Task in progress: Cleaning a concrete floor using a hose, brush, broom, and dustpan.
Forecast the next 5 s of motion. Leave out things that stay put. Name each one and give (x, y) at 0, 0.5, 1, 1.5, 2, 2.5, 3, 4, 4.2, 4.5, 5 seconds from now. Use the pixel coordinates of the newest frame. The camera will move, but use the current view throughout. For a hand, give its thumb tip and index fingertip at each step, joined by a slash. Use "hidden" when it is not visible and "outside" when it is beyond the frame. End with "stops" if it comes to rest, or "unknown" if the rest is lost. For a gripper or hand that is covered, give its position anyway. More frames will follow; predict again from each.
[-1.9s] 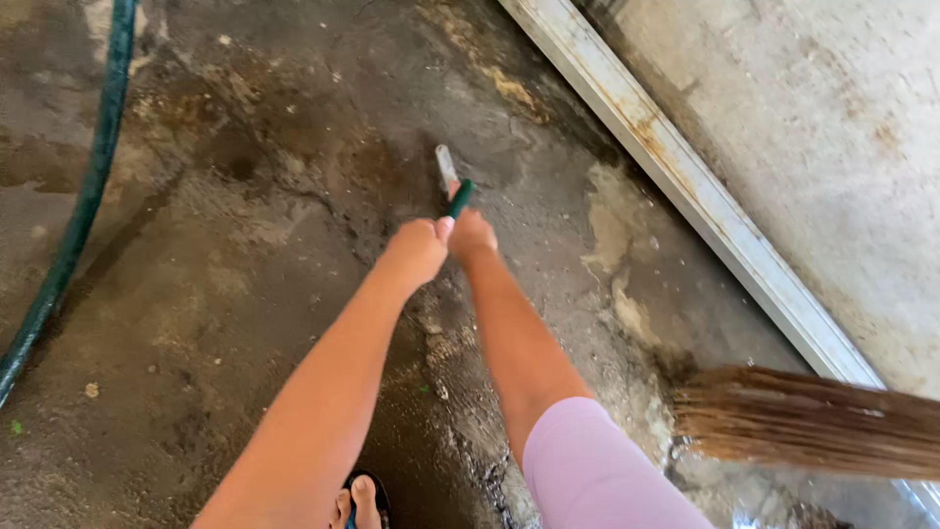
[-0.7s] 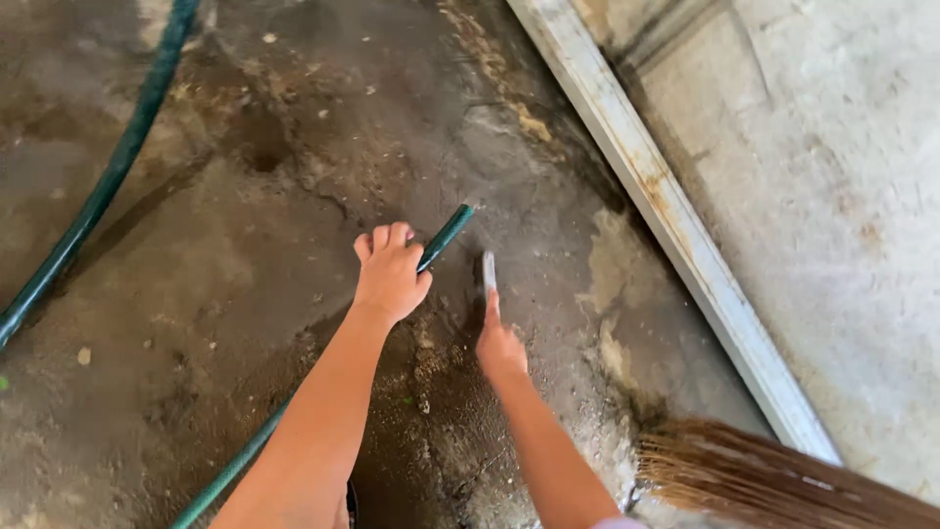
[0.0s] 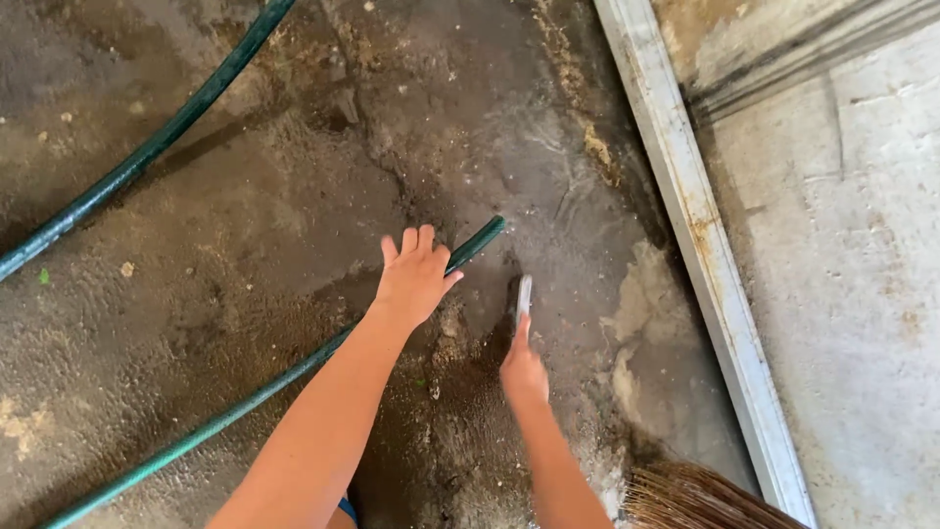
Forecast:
green garden hose: (472, 247) (423, 239) (411, 230) (408, 221) (395, 218) (398, 217) (417, 215) (471, 239) (461, 210) (450, 202) (489, 191)
small white scrub brush: (523, 303) (498, 245) (456, 163) (459, 270) (426, 210) (406, 150) (443, 273) (596, 308) (533, 218) (469, 212) (459, 219)
left hand: (458, 276)/(434, 263) (420, 261)/(388, 273) (408, 253)/(378, 266) (405, 243)/(379, 261) (394, 241)/(370, 258) (395, 240)/(373, 260) (411, 238)/(387, 256) (465, 253)/(442, 270) (456, 225)/(437, 243) (446, 218)/(426, 232) (481, 211)/(465, 243)
right hand: (514, 342)/(532, 307) (492, 290)/(508, 257) (462, 218)/(466, 172) (469, 321)/(471, 272) (437, 264)/(436, 215) (413, 199)/(420, 171) (459, 331)/(456, 280) (568, 316)/(593, 308) (510, 244)/(511, 242) (465, 250)/(475, 218) (442, 277)/(454, 262)

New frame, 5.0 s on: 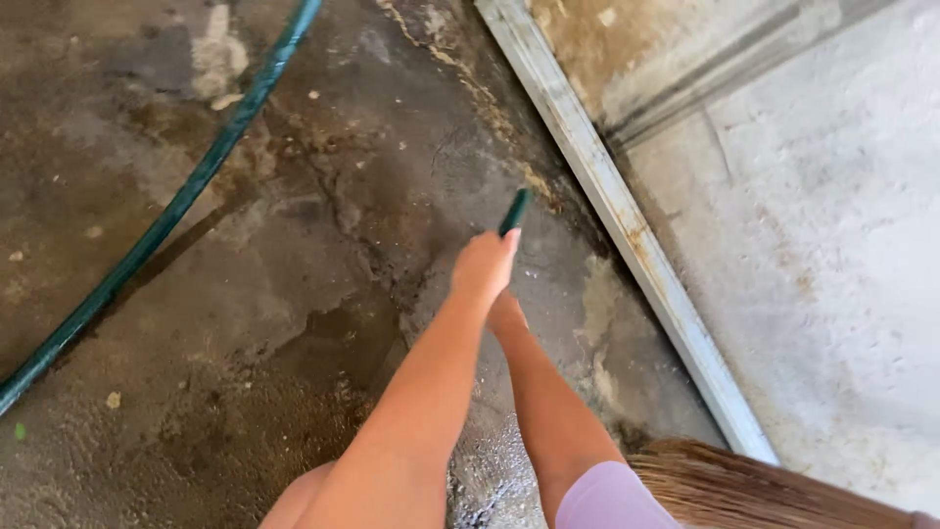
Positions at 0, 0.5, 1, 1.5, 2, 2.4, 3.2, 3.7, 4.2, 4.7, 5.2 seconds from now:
green garden hose: (513, 215) (505, 236) (475, 268) (470, 253) (476, 249) (472, 242) (476, 249) (481, 245) (488, 247) (508, 267) (532, 290)
small white scrub brush: (483, 241) (478, 252) (472, 265) (478, 260) (482, 197) (550, 285) (560, 287) (574, 228) (518, 201) (586, 305) (559, 263)
left hand: (512, 235)/(502, 266) (506, 256)/(486, 280) (478, 287)/(446, 307) (468, 267)/(442, 293) (471, 268)/(457, 300) (471, 259)/(458, 294) (475, 268)/(463, 300) (482, 265)/(469, 299) (485, 264)/(472, 292) (506, 284)/(490, 310) (529, 307)/(507, 333)
right hand: (480, 296)/(485, 277) (482, 301)/(491, 277) (480, 295)/(477, 266) (491, 307)/(484, 268) (493, 243)/(491, 206) (564, 329)/(559, 293) (555, 315)/(561, 282) (572, 269)/(583, 230) (505, 246)/(503, 250) (569, 331)/(581, 305) (547, 297)/(563, 271)

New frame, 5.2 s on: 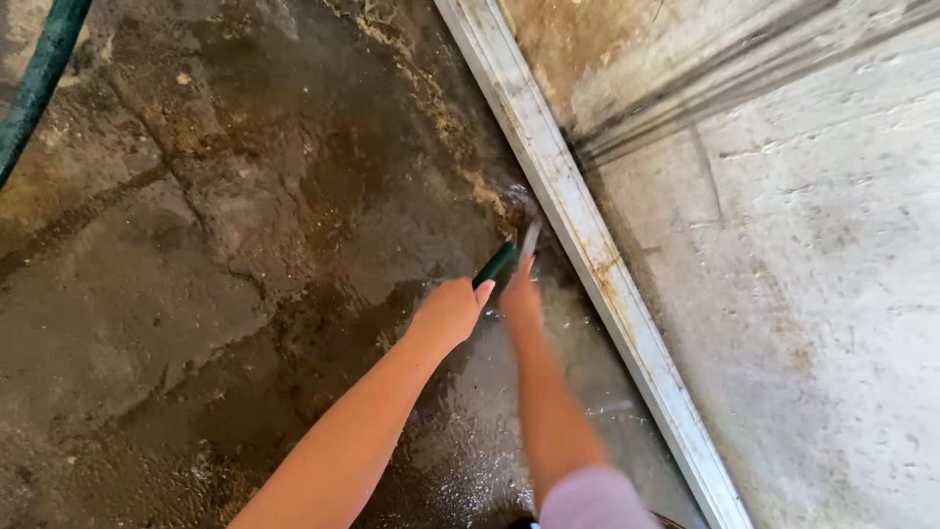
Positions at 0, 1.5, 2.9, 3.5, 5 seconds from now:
green garden hose: (493, 264) (498, 272) (504, 265) (511, 263) (471, 207)
small white scrub brush: (529, 245) (511, 282) (553, 249) (555, 271) (545, 212)
left hand: (488, 281)/(464, 306) (493, 287)/(468, 309) (499, 282)/(471, 306) (506, 279)/(481, 306) (468, 222)/(448, 251)
right hand: (512, 278)/(531, 253) (491, 314)/(518, 288) (532, 277)/(556, 260) (538, 293)/(554, 279) (529, 248)/(540, 222)

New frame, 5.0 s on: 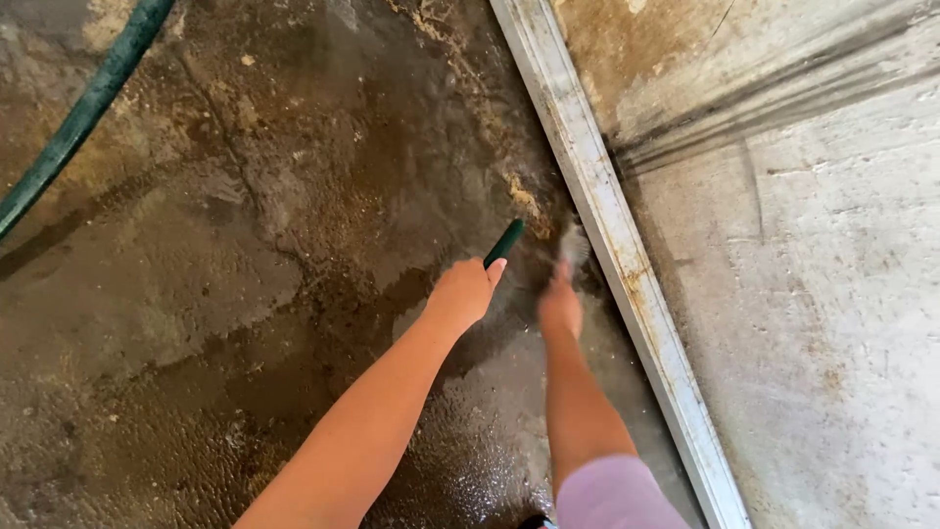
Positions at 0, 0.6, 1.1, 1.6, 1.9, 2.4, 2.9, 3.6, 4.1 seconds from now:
green garden hose: (502, 244) (491, 227) (505, 244) (443, 182) (432, 183) (285, 123) (232, 115) (303, 138) (354, 150)
small white scrub brush: (568, 251) (475, 205) (583, 301) (484, 184) (551, 235) (272, 198) (303, 102) (491, 157) (266, 139)
left hand: (499, 258)/(476, 283) (492, 244)/(466, 263) (504, 258)/(480, 283) (442, 202)/(422, 230) (428, 198)/(411, 227) (290, 138)/(272, 180) (232, 134)/(225, 188) (297, 154)/(277, 195) (345, 167)/(320, 205)
right hand: (550, 285)/(563, 261) (475, 248)/(473, 258) (562, 316)/(569, 312) (486, 251)/(489, 233) (536, 271)/(552, 249) (346, 262)/(316, 234) (352, 190)/(350, 206) (507, 221)/(517, 196) (361, 217)/(364, 214)

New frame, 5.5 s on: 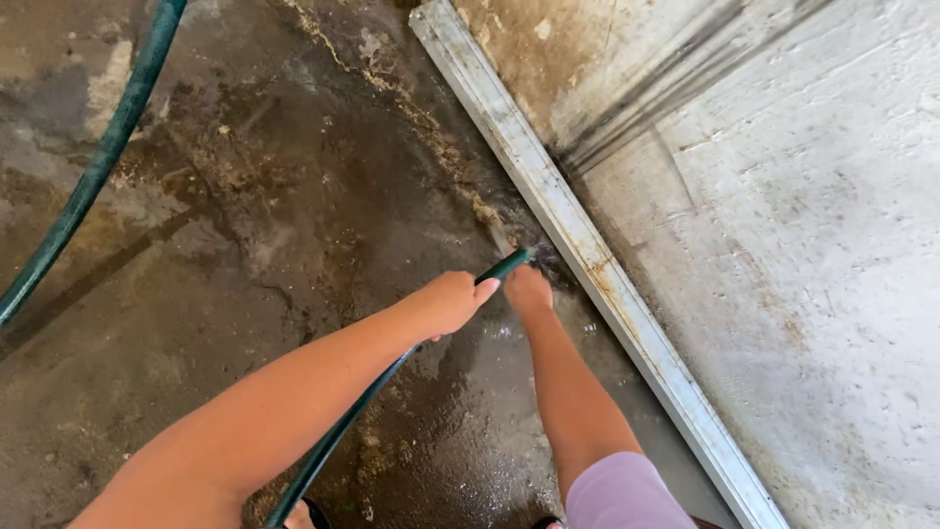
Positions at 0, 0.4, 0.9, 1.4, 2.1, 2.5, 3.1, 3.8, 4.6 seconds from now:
green garden hose: (499, 269) (529, 253) (529, 263) (529, 262) (527, 279) (503, 278) (467, 311) (444, 428) outside
small white scrub brush: (501, 241) (547, 191) (562, 216) (466, 372) stops
left hand: (493, 281)/(461, 314) (525, 266)/(496, 295) (527, 275)/(498, 310) (528, 273)/(501, 304) (518, 291)/(489, 326) (498, 270)/(496, 297) (475, 264)/(482, 302) (359, 523)/outside outside
right hand: (512, 274)/(513, 258) (548, 226)/(549, 210) (568, 249)/(566, 233) (553, 254)/(564, 242) (558, 241)/(549, 257) (529, 255)/(518, 249) (497, 270)/(488, 263) (558, 290)/(525, 284) (535, 451)/(491, 438)

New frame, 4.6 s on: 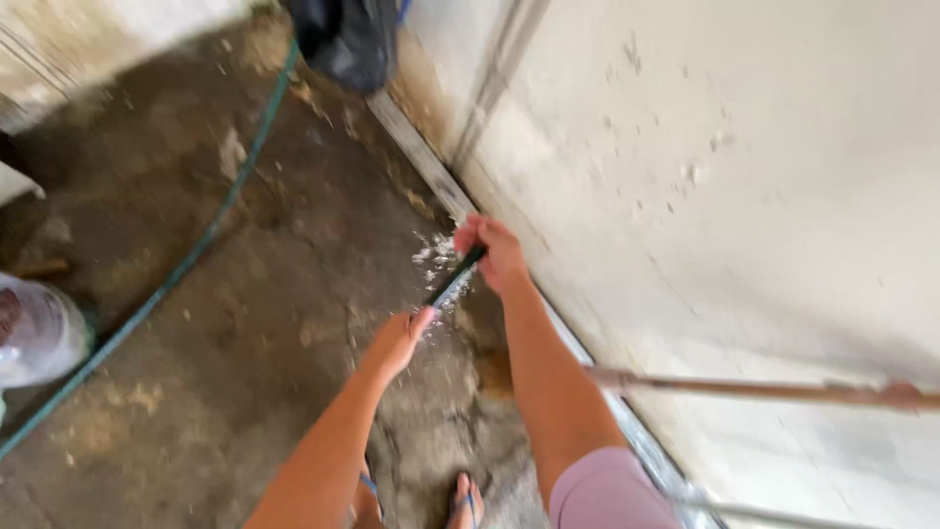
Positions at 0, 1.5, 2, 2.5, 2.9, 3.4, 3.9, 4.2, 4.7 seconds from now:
green garden hose: (452, 279) (583, 365) (643, 400) (576, 390) (460, 382) (400, 418) (461, 461) (457, 445) (477, 463)
stick broom with bamboo handle: (676, 384) (676, 384) (673, 399) (644, 393) (468, 375) (413, 353) (502, 473) (445, 448) (526, 499)
left hand: (430, 310)/(415, 341) (559, 389)/(532, 424) (615, 420)/(578, 449) (554, 413)/(524, 445) (442, 412)/(420, 437) (380, 453)/(365, 476) (436, 490)/(416, 505) (433, 478)/(416, 498) (451, 494)/(429, 507)
right hand: (486, 220)/(471, 218) (709, 372)/(698, 352) (704, 417)/(704, 406) (667, 423)/(669, 408) (478, 435)/(481, 432) (413, 397)/(410, 397) (485, 514)/(489, 515) (434, 480)/(439, 466) outside

